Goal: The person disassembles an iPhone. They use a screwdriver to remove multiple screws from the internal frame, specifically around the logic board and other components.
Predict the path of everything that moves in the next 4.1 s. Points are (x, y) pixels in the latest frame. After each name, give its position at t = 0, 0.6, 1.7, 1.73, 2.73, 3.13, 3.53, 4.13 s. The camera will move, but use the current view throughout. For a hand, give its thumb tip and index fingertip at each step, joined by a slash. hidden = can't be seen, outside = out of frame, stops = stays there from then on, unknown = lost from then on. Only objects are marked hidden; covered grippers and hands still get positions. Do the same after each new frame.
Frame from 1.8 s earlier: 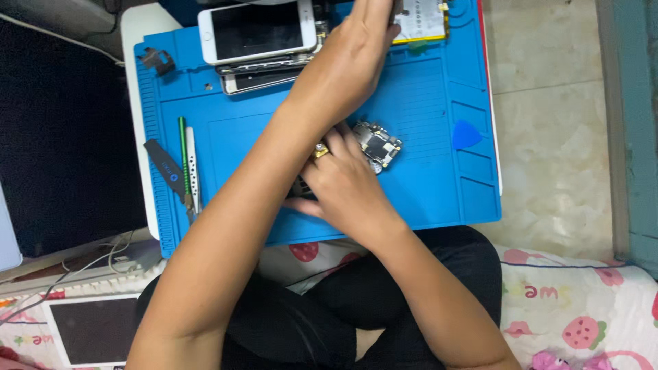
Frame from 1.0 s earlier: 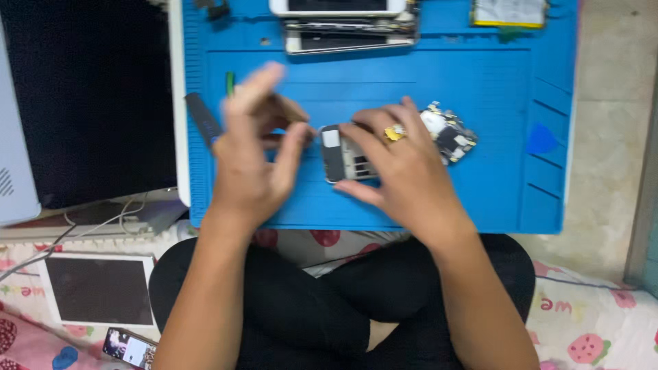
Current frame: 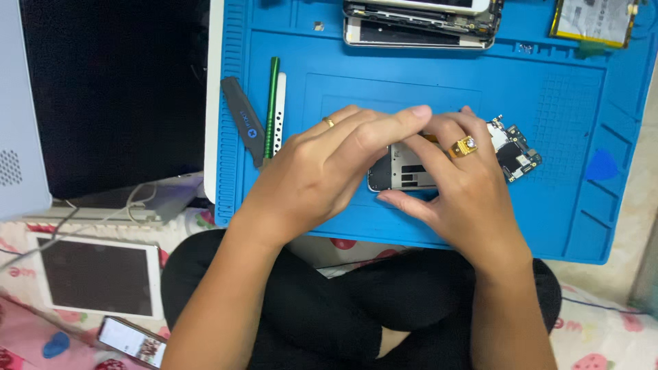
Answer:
brass and black precision screwdriver: hidden hidden (355, 112) (351, 113) (371, 113) (380, 113) (367, 130) hidden
left hand: (382, 151)/(417, 118) (391, 145)/(405, 114) (370, 137)/(365, 87) (365, 136)/(352, 79) (615, 9)/(605, 12) (395, 124)/(367, 59) (379, 153)/(378, 102) (387, 154)/(413, 125)
right hand: (379, 197)/(401, 135) (380, 199)/(403, 136) (380, 204)/(400, 138) (380, 204)/(399, 137) (376, 204)/(405, 152) (378, 202)/(402, 141) (379, 188)/(403, 129) (379, 186)/(405, 127)

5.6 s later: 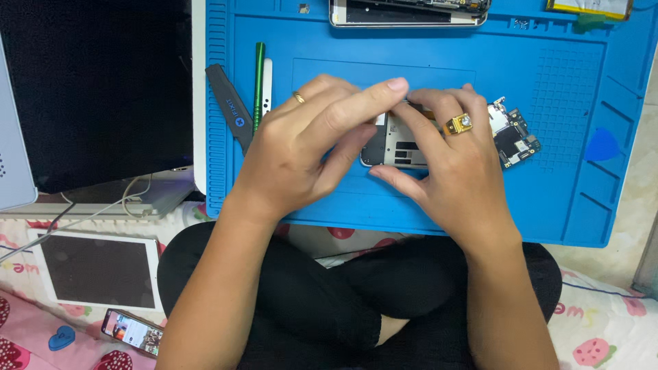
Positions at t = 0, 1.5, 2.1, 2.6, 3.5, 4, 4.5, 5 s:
brass and black precision screwdriver: hidden (356, 99) (363, 109) (369, 117) (185, 54) (195, 67) (437, 196) (282, 84)
black iFixit pry tool: (230, 108) (230, 108) (230, 108) (230, 108) (231, 116) (231, 121) (330, 142) (438, 165)
left hand: (374, 123)/(393, 89) (366, 126)/(358, 69) (373, 130)/(391, 93) (375, 126)/(384, 83) (202, 80)/(189, 41) (227, 86)/(197, 82) (436, 204)/(437, 168) (305, 97)/(309, 72)
right hand: (369, 169)/(392, 104) (370, 173)/(395, 108) (369, 172)/(392, 107) (366, 172)/(393, 111) (373, 173)/(395, 110) (374, 169)/(408, 107) (398, 201)/(417, 199) (406, 156)/(420, 149)

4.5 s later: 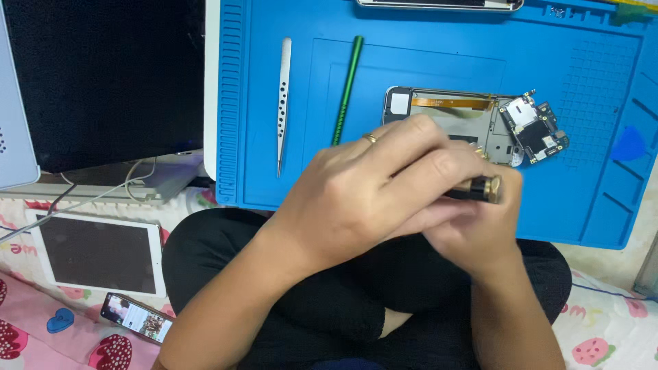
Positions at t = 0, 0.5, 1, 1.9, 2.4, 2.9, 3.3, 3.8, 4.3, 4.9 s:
brass and black precision screwdriver: (471, 189) (313, 61) (336, 79) (363, 101) hidden hidden hidden hidden (382, 110) (387, 109)
black iFixit pry tool: (349, 129) (463, 158) (461, 148) (452, 133) (452, 135) (461, 131) (446, 107) (444, 88) (460, 119) (455, 118)
left hand: (467, 198)/(474, 159) (338, 75)/(340, 49) (367, 95)/(370, 57) (389, 119)/(393, 62) (392, 117)/(397, 73) (392, 125)/(419, 84) (359, 102)/(369, 90) (387, 110)/(410, 61) (386, 127)/(422, 77) (383, 120)/(419, 84)
right hand: (417, 194)/(436, 192) (430, 147)/(444, 140) (430, 133)/(439, 135) (430, 110)/(435, 133) (433, 110)/(438, 128) (442, 114)/(445, 130) (411, 115)/(412, 122) (407, 103)/(405, 101) (426, 105)/(431, 120) (424, 104)/(427, 122)

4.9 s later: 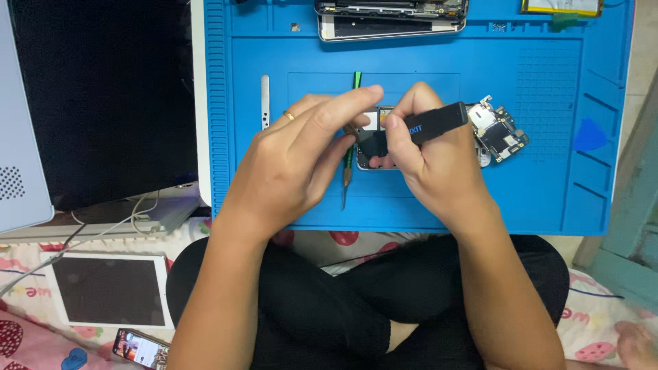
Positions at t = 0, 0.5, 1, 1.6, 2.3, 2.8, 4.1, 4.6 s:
brass and black precision screwdriver: (352, 127) (350, 127) (348, 126) (282, 91) (168, 100) (260, 107) (264, 106) (271, 111)
black iFixit pry tool: (416, 128) (415, 125) (412, 128) (427, 131) (225, 77) (216, 97) stops
green-handled precision knife: (351, 149) (351, 149) (351, 149) (351, 149) (351, 149) (338, 133) (471, 140) (468, 152)
left hand: (351, 137)/(373, 103) (353, 134)/(372, 100) (353, 132)/(365, 90) (315, 121)/(293, 58) (206, 106)/(203, 117) (270, 111)/(275, 117) (285, 112)/(309, 118) (291, 117)/(315, 121)
right hand: (388, 120)/(395, 135) (397, 113)/(397, 131) (396, 115)/(396, 130) (411, 117)/(412, 122) (363, 171)/(336, 160) (319, 170)/(318, 175) (402, 131)/(395, 146) (394, 135)/(396, 154)

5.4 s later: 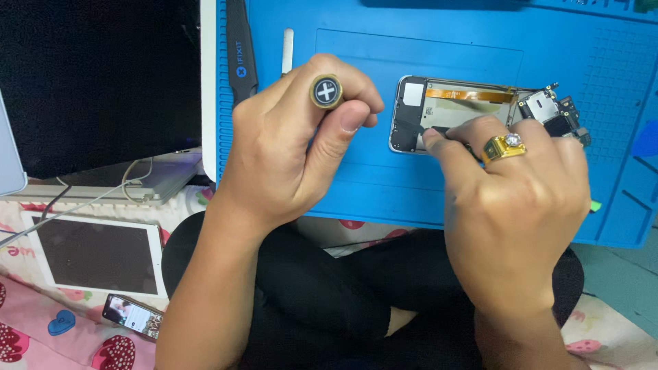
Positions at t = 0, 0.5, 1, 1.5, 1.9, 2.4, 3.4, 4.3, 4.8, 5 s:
brass and black precision screwdriver: (326, 94) (401, 122) (326, 97) (295, 52) (312, 88) (314, 90) (366, 123) (392, 131) hidden hidden
green-handled precision knife: (504, 164) (454, 145) (544, 84) (547, 118) (532, 141) (529, 140) (528, 119) (531, 117) stops
left hand: (357, 109)/(371, 113) (410, 141)/(399, 128) (386, 115)/(376, 132) (314, 65)/(358, 92) (316, 70)/(365, 94) (321, 72)/(364, 95) (400, 129)/(395, 107) (386, 129)/(428, 113) (404, 123)/(431, 88) (395, 119)/(436, 95)
right hand: (441, 129)/(433, 141) (474, 122)/(472, 171) (520, 175)/(635, 92) (474, 121)/(466, 121) (447, 126)/(452, 130) (445, 125)/(448, 134) (442, 122)/(442, 121) stops

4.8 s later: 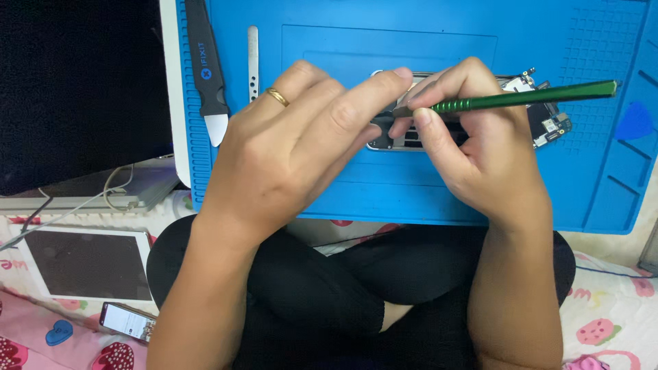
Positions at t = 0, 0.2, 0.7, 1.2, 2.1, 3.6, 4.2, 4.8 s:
green-handled precision knife: (509, 100) (508, 98) (506, 99) (504, 99) (513, 97) (508, 121) (497, 146) (497, 130)
left hand: (375, 115)/(399, 76) (365, 110)/(403, 84) (361, 118)/(395, 93) (357, 119)/(393, 95) (369, 122)/(377, 87) (364, 123)/(376, 112) (362, 122)/(363, 124) (348, 123)/(380, 102)
right hand: (417, 110)/(420, 111) (419, 109)/(422, 108) (420, 109)/(424, 109) (419, 110)/(422, 110) (430, 105)/(430, 106) (420, 117)/(423, 119) (412, 129)/(411, 134) (411, 120)/(416, 124)

